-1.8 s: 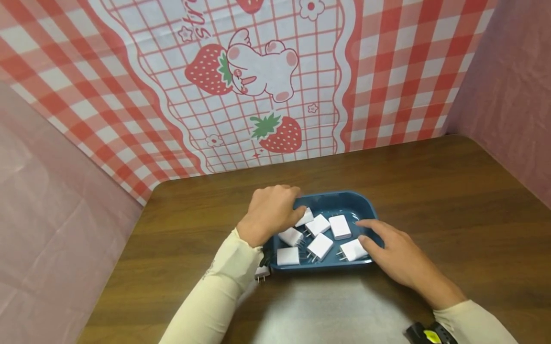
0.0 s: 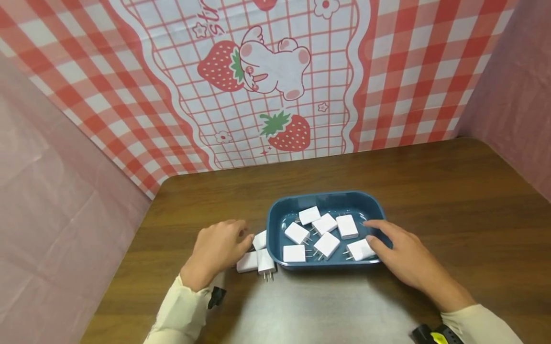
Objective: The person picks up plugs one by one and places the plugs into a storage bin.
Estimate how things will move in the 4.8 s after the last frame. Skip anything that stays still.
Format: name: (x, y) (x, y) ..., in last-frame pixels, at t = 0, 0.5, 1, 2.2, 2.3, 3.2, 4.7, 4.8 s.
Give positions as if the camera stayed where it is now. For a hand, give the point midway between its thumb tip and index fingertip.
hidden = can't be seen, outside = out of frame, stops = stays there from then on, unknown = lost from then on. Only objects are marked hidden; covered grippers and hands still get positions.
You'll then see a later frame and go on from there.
white charger plug: (247, 262) (249, 260) (246, 261) (237, 256) (236, 254) (249, 231) (309, 200) (311, 199)
left hand: (255, 235) (256, 253) (256, 261) (244, 255) (243, 254) (254, 232) (314, 200) (317, 200)

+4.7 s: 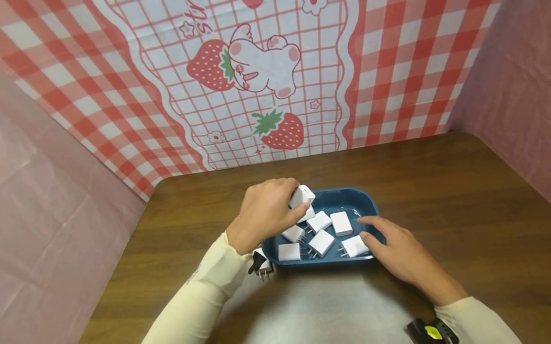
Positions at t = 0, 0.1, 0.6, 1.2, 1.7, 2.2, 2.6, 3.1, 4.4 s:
white charger plug: (302, 198) (304, 197) (326, 196) (347, 200) (355, 212) stops
left hand: (307, 198) (310, 198) (329, 197) (349, 200) (346, 195) (305, 191) (289, 195) (271, 200) (266, 233)

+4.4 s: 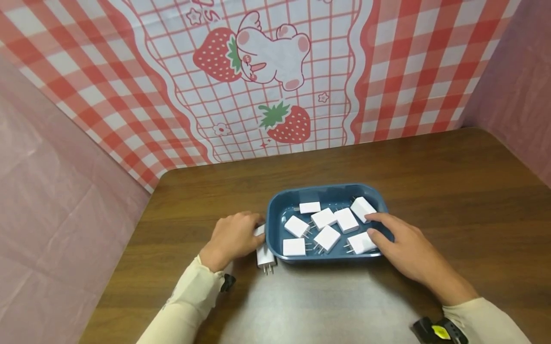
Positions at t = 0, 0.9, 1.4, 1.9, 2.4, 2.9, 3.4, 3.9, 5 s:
white charger plug: (260, 230) (257, 233) (252, 232) (246, 214) (264, 198) (312, 200) (344, 224) stops
left hand: (272, 228) (265, 236) (257, 234) (252, 214) (271, 198) (313, 202) (333, 210) (303, 212) (264, 226)

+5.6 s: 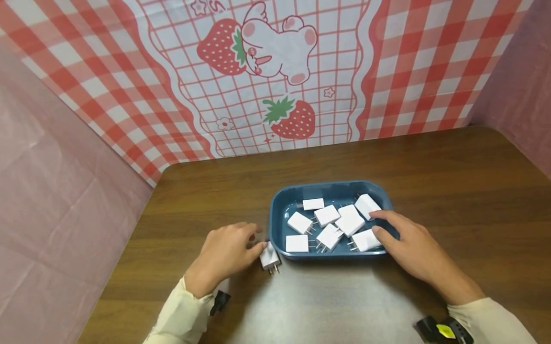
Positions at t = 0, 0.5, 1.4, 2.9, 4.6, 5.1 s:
white charger plug: (269, 255) (268, 254) (261, 250) (250, 216) (303, 212) (314, 224)
left hand: (268, 238) (272, 249) (266, 251) (253, 217) (303, 217) (308, 215)

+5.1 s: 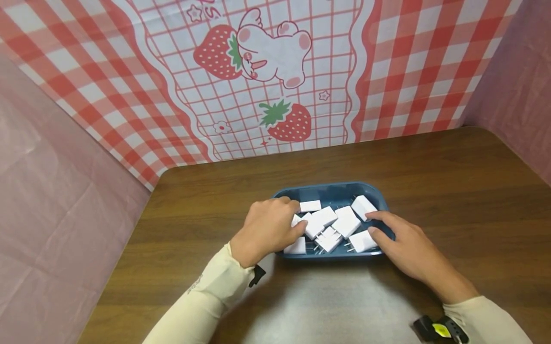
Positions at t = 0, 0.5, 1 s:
left hand: (305, 216) (291, 208) (267, 209)

